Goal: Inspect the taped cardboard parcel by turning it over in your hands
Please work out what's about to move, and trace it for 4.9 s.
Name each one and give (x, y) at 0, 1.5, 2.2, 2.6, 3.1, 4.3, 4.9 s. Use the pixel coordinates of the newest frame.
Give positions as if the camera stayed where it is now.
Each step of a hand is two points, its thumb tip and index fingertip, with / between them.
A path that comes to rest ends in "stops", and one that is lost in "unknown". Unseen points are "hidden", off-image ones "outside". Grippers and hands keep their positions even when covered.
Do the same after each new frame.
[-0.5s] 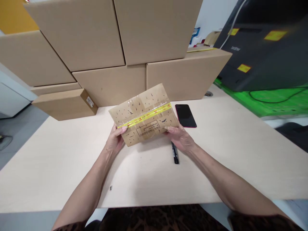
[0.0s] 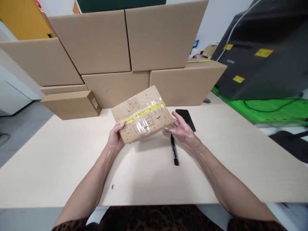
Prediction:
cardboard parcel with yellow tape: (142, 115) (145, 115) (148, 118) stops
black marker pen: (174, 150) (189, 145) (197, 133) (202, 126) (201, 127) (183, 151) (193, 158)
left hand: (126, 123)/(127, 118) (123, 117)/(132, 118) (135, 122)/(128, 116) (137, 122)/(126, 115) (138, 124)/(125, 114) (138, 122)/(124, 114) (137, 120)/(129, 115)
right hand: (169, 129)/(170, 112) (178, 141)/(178, 144) (178, 127)/(184, 126) (181, 119)/(181, 122) (180, 124)/(181, 130) (187, 144)/(178, 145) (176, 123)/(189, 114)

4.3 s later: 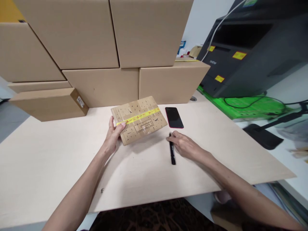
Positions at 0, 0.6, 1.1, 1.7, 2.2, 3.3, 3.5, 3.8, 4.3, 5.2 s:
black marker pen: (172, 149) (178, 153) stops
smartphone with red case: (174, 117) (169, 116) (172, 116) (182, 114) (177, 120) (171, 117) (171, 118) (172, 118) (173, 118) (167, 122)
left hand: (128, 121)/(114, 114) (127, 120)/(118, 114) (125, 114)/(124, 118) (139, 122)/(134, 114) (163, 140)/(157, 124) (156, 142)/(152, 125) (156, 142)/(152, 125) (156, 143)/(153, 126) (156, 143)/(154, 125) (157, 143)/(152, 122)
right hand: (175, 140)/(167, 142) (166, 121)/(177, 112) (167, 114)/(173, 117) (171, 119)/(174, 109) (161, 129)/(162, 117) (161, 136)/(162, 120) (160, 136)/(162, 120) (161, 139)/(162, 120) (160, 142)/(163, 121) (164, 132)/(159, 126)

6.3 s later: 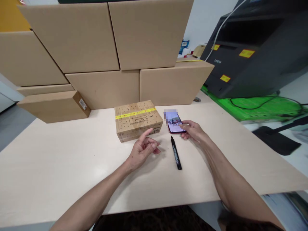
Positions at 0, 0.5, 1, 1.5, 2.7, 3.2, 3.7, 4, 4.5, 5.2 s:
cardboard parcel with yellow tape: (138, 120) (138, 120) (137, 121) (136, 116) (146, 123) (139, 133) (140, 129) (133, 122) (137, 121) (141, 129)
left hand: (156, 144)/(154, 129) (154, 144)/(155, 131) (108, 119)/(119, 118) (120, 125)/(114, 115) (121, 128)/(127, 121) (94, 130)/(121, 124) (106, 128)/(112, 127) (102, 128)/(105, 128) (94, 132)/(110, 123) (123, 144)/(126, 126)
right hand: (177, 125)/(180, 123) (177, 123)/(181, 123) (163, 113)/(153, 119) (168, 120)/(159, 113) (160, 138)/(166, 107) unknown

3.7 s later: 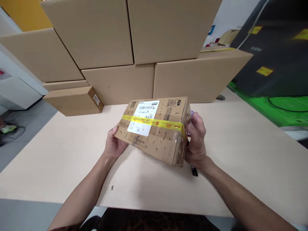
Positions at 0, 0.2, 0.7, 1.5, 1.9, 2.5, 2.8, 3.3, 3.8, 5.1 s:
cardboard parcel with yellow tape: (153, 128) (146, 120) (153, 121) (159, 128) (166, 124) (157, 126) (155, 126) (154, 121) (149, 125) (148, 118)
left hand: (118, 125)/(124, 123) (114, 124)/(118, 125) (107, 128)/(122, 119) (135, 142)/(138, 123) unknown

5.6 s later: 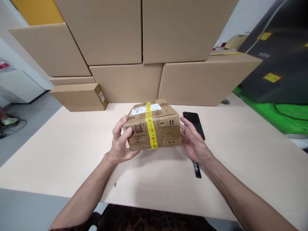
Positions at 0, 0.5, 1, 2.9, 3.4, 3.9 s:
cardboard parcel with yellow tape: (153, 125) (159, 126) (161, 116) (169, 149) (165, 140) (163, 133)
left hand: (143, 147)/(132, 131) (143, 155)/(150, 153) (139, 145)/(138, 119) (146, 166)/(136, 124) (148, 160)/(132, 127) (150, 157)/(136, 128)
right hand: (183, 127)/(179, 118) (179, 127)/(170, 128) (178, 136)/(172, 123) unknown

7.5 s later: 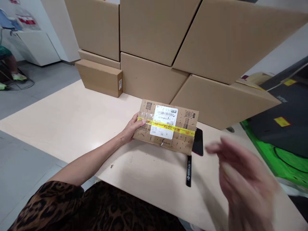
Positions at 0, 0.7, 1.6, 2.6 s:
cardboard parcel with yellow tape: (166, 126) (173, 128) (172, 130) (164, 134)
left hand: (147, 120)/(147, 112) (146, 129)/(151, 113) (148, 135)/(151, 115) (143, 122)/(142, 106)

